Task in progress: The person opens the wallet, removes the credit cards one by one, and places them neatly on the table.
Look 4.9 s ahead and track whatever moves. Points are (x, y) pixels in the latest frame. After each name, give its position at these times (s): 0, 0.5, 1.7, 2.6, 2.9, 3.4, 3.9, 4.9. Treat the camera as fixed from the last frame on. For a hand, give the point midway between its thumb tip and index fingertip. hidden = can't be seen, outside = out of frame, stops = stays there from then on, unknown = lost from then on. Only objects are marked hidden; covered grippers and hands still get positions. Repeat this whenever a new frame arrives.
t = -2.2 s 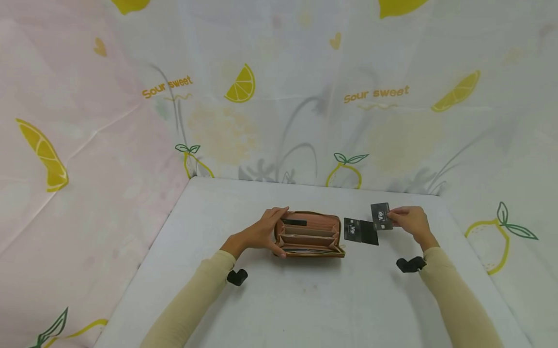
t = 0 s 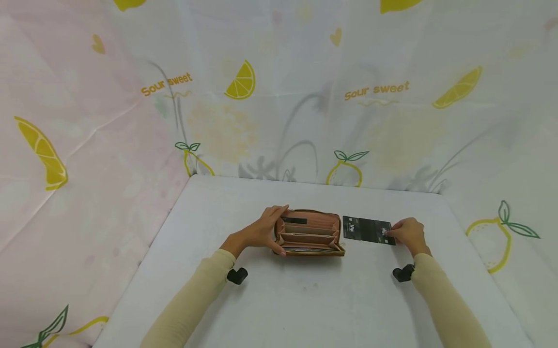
right hand: (387, 235) (345, 204) (288, 222) (288, 219) (288, 218) (288, 217) (286, 213) (288, 212)

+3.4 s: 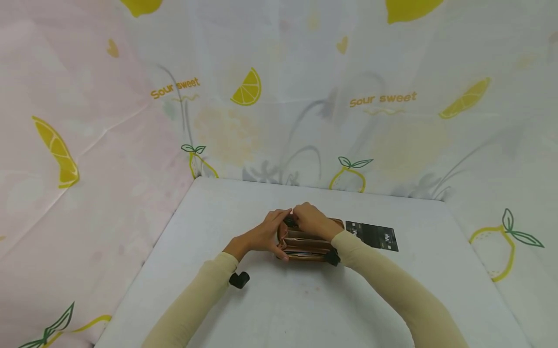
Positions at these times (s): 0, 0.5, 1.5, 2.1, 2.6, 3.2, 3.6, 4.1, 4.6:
black VIP card: (292, 221) (292, 221) (295, 221) (321, 207) (369, 209) (403, 232) (407, 242) (404, 242) (402, 242)
right hand: (292, 221) (290, 217) (292, 216) (323, 203) (372, 207) (409, 233) (415, 243) (409, 245) (407, 246)

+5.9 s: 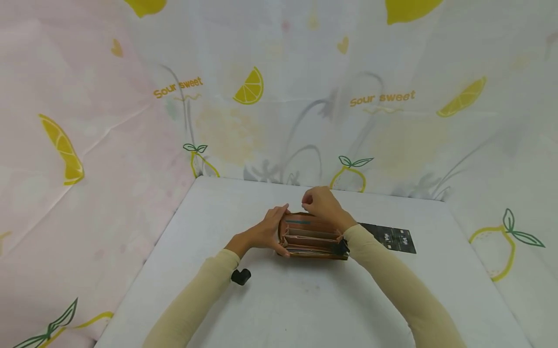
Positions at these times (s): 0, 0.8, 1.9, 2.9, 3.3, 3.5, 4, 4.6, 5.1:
blue card: (299, 222) (293, 222) (293, 221) (296, 218) (302, 212) (315, 207) (363, 201) (406, 212) (424, 238)
right hand: (298, 205) (292, 222) (294, 220) (295, 214) (303, 209) (316, 204) (365, 199) (411, 212) (432, 237)

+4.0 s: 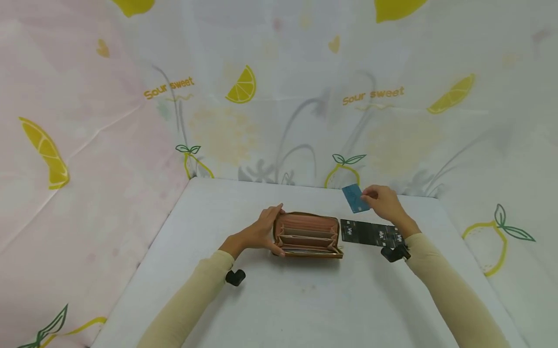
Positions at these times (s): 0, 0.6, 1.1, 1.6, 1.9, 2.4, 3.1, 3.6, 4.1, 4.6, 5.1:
blue card: (356, 198) (399, 209) (418, 234) (416, 237) stops
right hand: (359, 197) (404, 209) (426, 233) (425, 239) (423, 241) (419, 243) (410, 228) (359, 214) (319, 235) (313, 251) (317, 254)

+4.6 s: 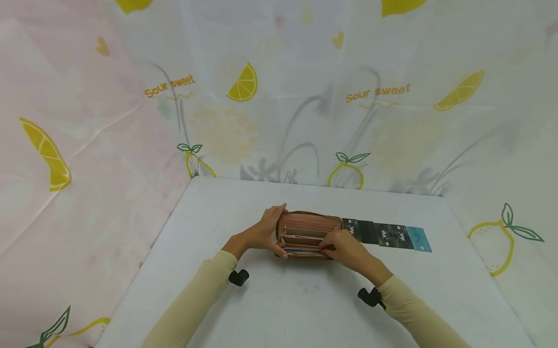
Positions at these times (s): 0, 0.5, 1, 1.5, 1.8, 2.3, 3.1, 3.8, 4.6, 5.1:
plain black card: hidden hidden (310, 253) (314, 256) (316, 253) (320, 250) (384, 245) (428, 262) (431, 272) (430, 269)
right hand: (316, 252) (320, 254) (320, 254) (315, 256) (318, 257) (321, 250) (384, 236) (433, 256) (432, 267) (432, 267)

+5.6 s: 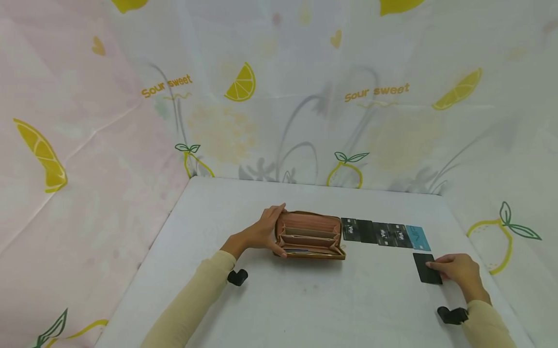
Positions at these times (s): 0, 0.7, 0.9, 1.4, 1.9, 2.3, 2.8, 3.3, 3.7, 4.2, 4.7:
plain black card: hidden hidden hidden hidden hidden hidden hidden (315, 253) (316, 252) (349, 242) (359, 253)
right hand: (430, 265) (422, 263) (394, 248) (322, 248) (312, 257) (315, 255) (314, 255) (319, 256) (321, 256) (355, 241) (364, 249)

